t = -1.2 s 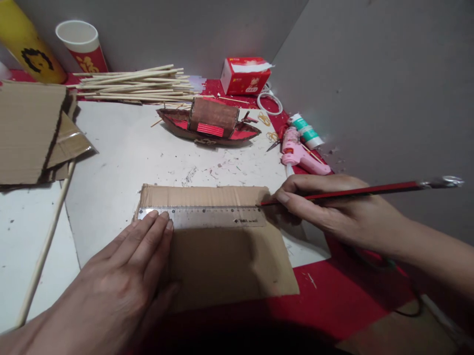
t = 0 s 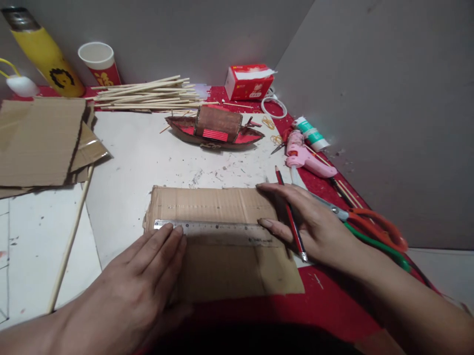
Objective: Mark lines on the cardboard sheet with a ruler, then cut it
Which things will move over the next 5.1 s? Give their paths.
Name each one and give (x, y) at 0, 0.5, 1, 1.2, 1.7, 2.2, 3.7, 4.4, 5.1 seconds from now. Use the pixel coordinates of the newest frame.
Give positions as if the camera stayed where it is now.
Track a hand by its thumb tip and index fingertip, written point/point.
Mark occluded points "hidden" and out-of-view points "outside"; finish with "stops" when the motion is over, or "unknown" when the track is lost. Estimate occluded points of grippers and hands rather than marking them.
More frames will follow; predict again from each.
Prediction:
marked cardboard sheet: (224, 248) (221, 244) (218, 246) (213, 251) (204, 268) (205, 265) (203, 255) stops
clear plastic ruler: (218, 234) (213, 226) (199, 211) (188, 200) (196, 218) (193, 212) (183, 199) (181, 198) (185, 197)
red and black pencil: (291, 215) (291, 214) (295, 236) (293, 257) (289, 297) (292, 342) (244, 191) (247, 188) (251, 190)
left hand: (189, 297)/(189, 247) (173, 278)/(182, 229) (151, 240)/(162, 203) (147, 237)/(157, 202) (165, 244)/(164, 208) (172, 252)/(161, 210) (167, 262)/(174, 218) (171, 263)/(172, 223) (168, 262)/(176, 222)
right hand: (262, 220)/(259, 188) (263, 219)/(260, 188) (262, 232)/(259, 205) (260, 250)/(253, 226) (254, 297)/(254, 260) (249, 335)/(259, 291) (221, 195)/(216, 181) (228, 193)/(219, 182) (233, 192)/(222, 183)

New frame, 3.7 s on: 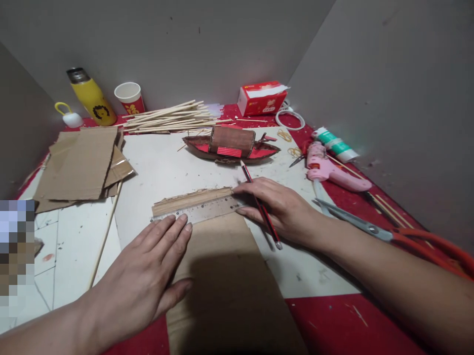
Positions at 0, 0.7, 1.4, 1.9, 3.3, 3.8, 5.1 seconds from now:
clear plastic ruler: (200, 212) (199, 211) (202, 210) (206, 209) (212, 209) (209, 215) (205, 219)
red and black pencil: (261, 206) (265, 203) (270, 205) (273, 205) hidden (171, 171) (176, 169)
left hand: (185, 275)/(192, 230) (189, 275)/(190, 236) (186, 274)/(194, 234) (187, 271)/(197, 233) (196, 278)/(196, 231) (199, 278)/(197, 230) (201, 282)/(197, 231)
right hand: (238, 209)/(232, 196) (245, 208)/(235, 197) (251, 207)/(238, 197) (255, 205)/(243, 197) unknown

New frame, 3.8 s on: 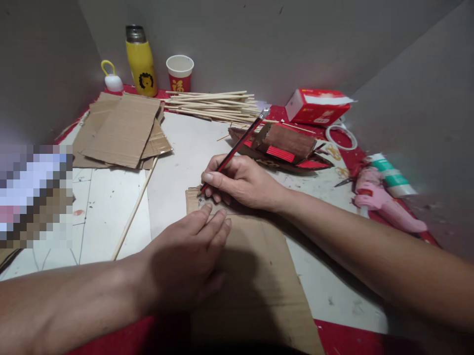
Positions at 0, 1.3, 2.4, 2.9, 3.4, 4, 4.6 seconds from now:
clear plastic ruler: (248, 211) (243, 214) (242, 214) (251, 203) (249, 206) (253, 232) (250, 233)
red and black pencil: (233, 152) (234, 152) (238, 152) (458, 164) (314, 223) (335, 258) (334, 262)
left hand: (227, 270)/(229, 223) (228, 275)/(229, 223) (228, 273)/(231, 223) (221, 264)/(228, 220) (219, 265)/(232, 226) (223, 279)/(243, 252) (236, 330)/(241, 261)
right hand: (198, 179)/(209, 185) (199, 180)/(207, 190) (199, 181)/(206, 191) (311, 153)/(295, 156) (291, 219)/(282, 201) (304, 247)/(295, 228) (308, 245)/(293, 229)

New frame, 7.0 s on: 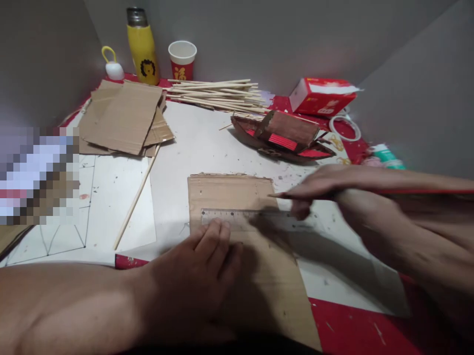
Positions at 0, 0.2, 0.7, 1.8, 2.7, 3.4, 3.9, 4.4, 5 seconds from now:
clear plastic ruler: (256, 220) (249, 220) (247, 226) (246, 226) (246, 226) (246, 226) (250, 223) (251, 218) (256, 232)
red and black pencil: (304, 190) (289, 152) (241, 161) (239, 161) (245, 162) (248, 162) (271, 149) (346, 250) (352, 273)
left hand: (238, 336)/(241, 248) (240, 333)/(243, 248) (241, 333)/(241, 250) (244, 332)/(241, 250) (243, 333)/(241, 250) (240, 331)/(243, 250) (238, 332)/(241, 250) (232, 325)/(240, 246) (231, 304)/(244, 272)

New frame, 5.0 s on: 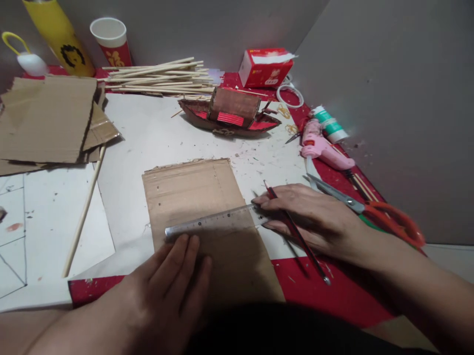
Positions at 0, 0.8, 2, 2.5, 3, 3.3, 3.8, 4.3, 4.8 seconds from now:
clear plastic ruler: (216, 218) (216, 227) (220, 231) (223, 230) (225, 233) (223, 235) stops
red and black pencil: (296, 233) (297, 241) (298, 244) (299, 245) hidden (257, 339) (258, 340) (262, 336) (258, 330)
left hand: (197, 296)/(207, 261) (195, 309)/(209, 268) (177, 243)/(190, 247) (175, 242)/(192, 234) stops
right hand: (268, 225)/(256, 209) (269, 233)/(258, 216) (269, 230)/(255, 220) (268, 231)/(254, 220) outside/(219, 296) (188, 285)/(175, 284) (190, 283)/(182, 289) (190, 282)/(183, 286) (190, 281)/(179, 284)

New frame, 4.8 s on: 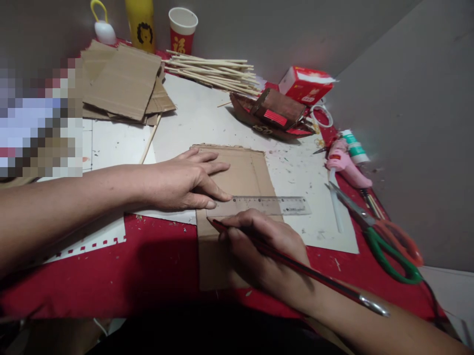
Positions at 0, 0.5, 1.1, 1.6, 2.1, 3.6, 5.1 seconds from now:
marked cardboard sheet: (236, 209) (236, 209) (236, 209) (236, 209) (236, 209) (255, 175) (249, 179)
clear plastic ruler: (258, 206) (257, 206) (246, 207) (252, 203) (253, 204) (270, 190) (262, 197)
red and black pencil: (298, 266) (318, 267) (441, 298) (320, 214) (324, 218) (355, 216) (335, 218)
left hand: (209, 205)/(226, 201) (209, 206)/(224, 201) (208, 203)/(221, 198) (206, 197)/(220, 195) (210, 200)/(226, 190) (231, 233)/(251, 219) (235, 241)/(241, 209)
right hand: (229, 232)/(220, 232) (249, 228)/(232, 223) (326, 213)/(298, 217) (291, 214)/(286, 195) (291, 213)/(288, 198) (315, 209)/(317, 191) (302, 212)/(301, 192)

